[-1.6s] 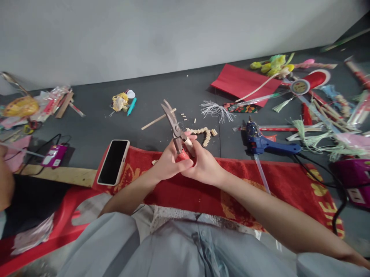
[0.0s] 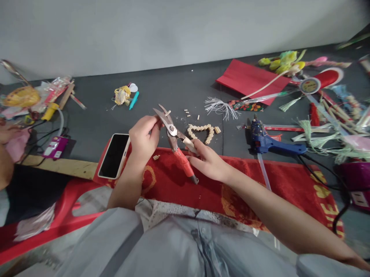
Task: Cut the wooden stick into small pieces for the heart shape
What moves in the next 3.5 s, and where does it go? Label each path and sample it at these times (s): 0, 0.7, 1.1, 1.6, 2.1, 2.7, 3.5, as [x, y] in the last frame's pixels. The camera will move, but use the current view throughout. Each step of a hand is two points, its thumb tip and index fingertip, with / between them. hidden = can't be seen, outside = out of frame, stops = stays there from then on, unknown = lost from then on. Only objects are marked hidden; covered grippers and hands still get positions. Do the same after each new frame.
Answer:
red-handled pruning shears: [175, 138] [176, 138] [177, 137] [177, 136] [189, 128] [187, 131] [182, 135]
thin wooden stick: [158, 119] [159, 119] [159, 120] [160, 118] [170, 105] [166, 111] [160, 117]
left hand: [158, 120]/[163, 127] [158, 120]/[163, 124] [159, 120]/[164, 124] [160, 120]/[165, 123] [183, 140]/[179, 138] [193, 151]/[197, 137] [199, 164]/[198, 144]
right hand: [189, 158]/[196, 154] [187, 155]/[193, 154] [182, 153]/[192, 155] [178, 162]/[192, 155] [185, 152]/[193, 149] [181, 165]/[181, 139] [183, 166]/[183, 156]

